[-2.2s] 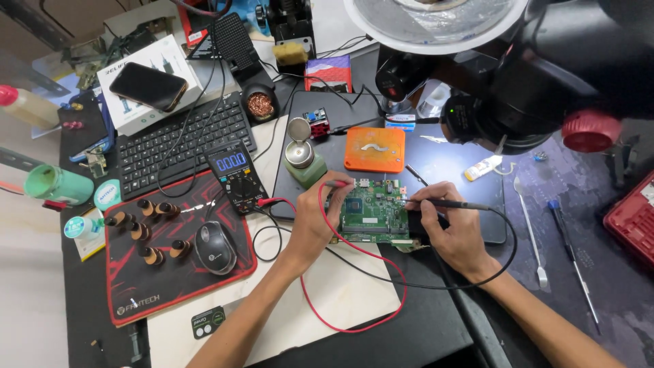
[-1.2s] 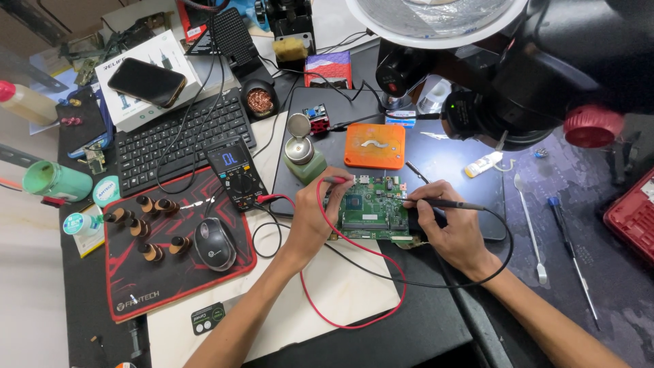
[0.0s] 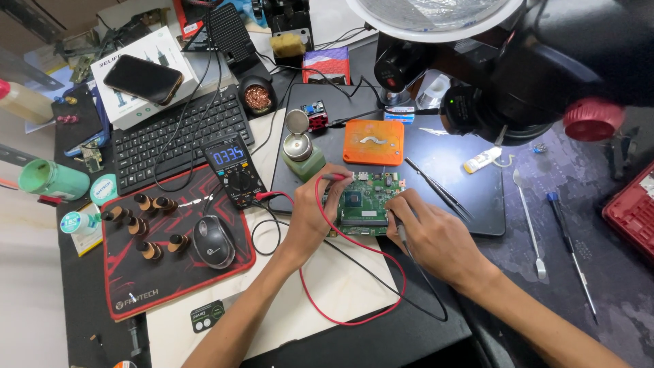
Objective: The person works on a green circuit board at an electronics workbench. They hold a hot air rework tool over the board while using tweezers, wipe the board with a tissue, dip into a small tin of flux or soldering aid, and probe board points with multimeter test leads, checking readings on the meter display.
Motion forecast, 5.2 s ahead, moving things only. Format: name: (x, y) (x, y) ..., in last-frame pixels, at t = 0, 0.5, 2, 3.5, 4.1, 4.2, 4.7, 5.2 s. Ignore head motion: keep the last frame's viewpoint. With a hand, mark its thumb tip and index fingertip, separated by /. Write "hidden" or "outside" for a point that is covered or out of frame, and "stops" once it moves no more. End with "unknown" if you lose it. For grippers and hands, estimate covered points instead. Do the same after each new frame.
red multimeter test probe: (335, 177) (336, 178) (338, 177) (345, 231) (353, 264) (351, 268) (368, 270) (368, 270)
black multimeter test probe: (401, 229) (429, 191) (425, 195) (342, 227) (344, 255) (345, 255) (362, 259) (362, 259)
left hand: (346, 181)/(348, 177) (346, 183)/(348, 178) (348, 182)/(348, 175) (226, 253)/(283, 284) (253, 266)/(265, 228) (295, 251)/(298, 226) (391, 208)/(386, 181) (393, 205)/(391, 171)
right hand: (388, 222)/(396, 210) (406, 198)/(409, 187) (404, 202)/(407, 190) (349, 241)/(364, 232) (368, 283)/(352, 257) (370, 290)/(357, 265) (492, 175)/(495, 148) (469, 177)/(487, 164)

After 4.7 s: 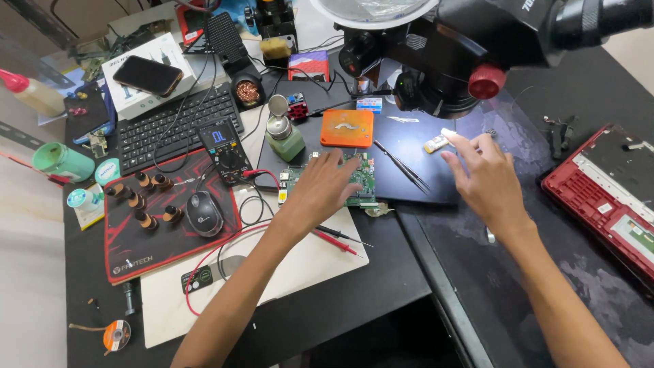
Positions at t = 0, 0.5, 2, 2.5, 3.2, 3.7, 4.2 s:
small flux syringe with yellow tip: (438, 142) (447, 152) (411, 160) (406, 165) (398, 174) stops
left hand: (359, 187)/(355, 163) (360, 183)/(358, 154) (361, 215)/(349, 141) (356, 216)/(348, 144) stops
right hand: (444, 158)/(447, 135) (428, 161)/(443, 149) (414, 168)/(415, 153) (401, 171)/(409, 159) (393, 181)/(398, 168) stops

